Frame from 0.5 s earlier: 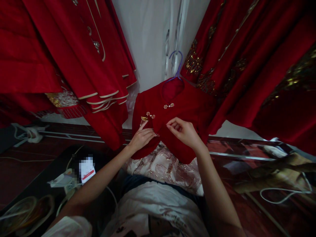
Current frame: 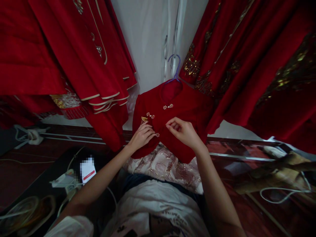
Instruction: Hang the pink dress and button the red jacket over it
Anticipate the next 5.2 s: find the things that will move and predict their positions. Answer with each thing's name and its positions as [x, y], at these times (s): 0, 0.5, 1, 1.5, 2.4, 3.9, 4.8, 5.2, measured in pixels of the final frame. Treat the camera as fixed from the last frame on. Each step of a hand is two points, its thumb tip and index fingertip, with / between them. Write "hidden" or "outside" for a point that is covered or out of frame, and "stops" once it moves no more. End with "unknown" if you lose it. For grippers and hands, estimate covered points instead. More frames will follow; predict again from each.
red jacket with flower buttons: [171, 115] [171, 114] [172, 114] [172, 114] [172, 115] [172, 98] [175, 110] [146, 119]
pink brocade dress: [162, 163] [162, 163] [162, 163] [162, 163] [162, 163] [169, 144] stops
left hand: [154, 136]/[156, 134] [155, 137]/[155, 135] [153, 125]/[153, 124] [152, 118]/[152, 116] [170, 109]/[170, 106] [154, 106]/[151, 99] [151, 97]/[146, 95] [143, 97]/[140, 98]
right hand: [169, 127]/[168, 126] [169, 128]/[167, 127] [171, 128]/[169, 127] [171, 128]/[169, 128] [174, 128]/[172, 127] [198, 95]/[203, 93] [203, 90]/[203, 101] [215, 94]/[212, 95]

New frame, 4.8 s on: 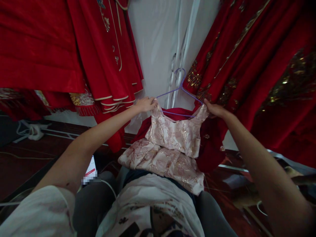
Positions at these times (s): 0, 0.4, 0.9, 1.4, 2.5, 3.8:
red jacket with flower buttons: [178, 115] [151, 121] stops
left hand: [157, 102]/[153, 100] [150, 101]/[147, 102] [158, 117]/[155, 118] [179, 124]/[177, 125] [172, 127]/[170, 128] [149, 115]/[148, 116]
right hand: [203, 100]/[203, 109] [214, 104]/[212, 105] [214, 120]/[211, 123] [229, 119]/[226, 121] [227, 117]/[226, 117] [205, 103]/[205, 105]

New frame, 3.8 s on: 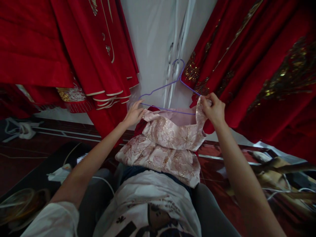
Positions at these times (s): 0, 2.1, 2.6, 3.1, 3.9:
red jacket with flower buttons: [141, 125] hidden [135, 120] [138, 112] [145, 115]

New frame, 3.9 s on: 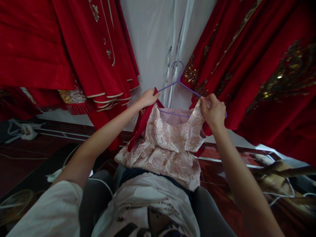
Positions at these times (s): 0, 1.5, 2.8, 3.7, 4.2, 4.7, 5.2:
red jacket with flower buttons: [144, 117] [151, 108] [179, 100] [177, 112] [175, 123] stops
pink brocade dress: [167, 146] [162, 157] stops
left hand: [161, 94]/[157, 97] [160, 100]/[157, 100] [157, 101]/[157, 100] [158, 107]/[157, 102] [166, 114]/[165, 109] [167, 114]/[169, 111] [165, 115]/[166, 111]

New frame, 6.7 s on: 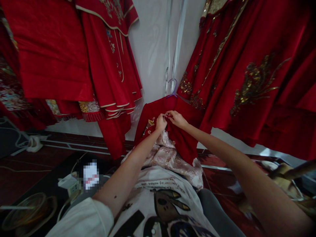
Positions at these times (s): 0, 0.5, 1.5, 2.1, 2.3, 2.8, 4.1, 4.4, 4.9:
left hand: [163, 119]/[166, 117] [167, 119]/[167, 117] [167, 120]/[170, 117] [168, 120]/[171, 117] [169, 120]/[171, 116] [170, 118]/[172, 116] [163, 130]/[166, 124] [171, 143]/[172, 136] [155, 126]/[153, 122]
right hand: [170, 118]/[166, 114] [170, 117]/[167, 113] [171, 118]/[167, 112] [171, 119]/[168, 113] [171, 118]/[168, 112] [172, 118]/[169, 110] [177, 123]/[177, 123] [184, 120]/[183, 118] [175, 121]/[173, 120]

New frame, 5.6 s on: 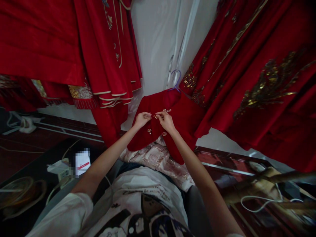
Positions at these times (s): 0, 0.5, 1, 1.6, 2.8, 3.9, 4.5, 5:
left hand: [151, 118]/[150, 115] [153, 116]/[153, 115] [152, 117]/[152, 115] [150, 133]/[151, 129] [150, 133]/[150, 132] stops
right hand: [158, 115]/[156, 115] [156, 114]/[153, 113] [156, 114]/[154, 113] [166, 128]/[165, 127] [155, 131]/[157, 128] [152, 132]/[153, 131] stops

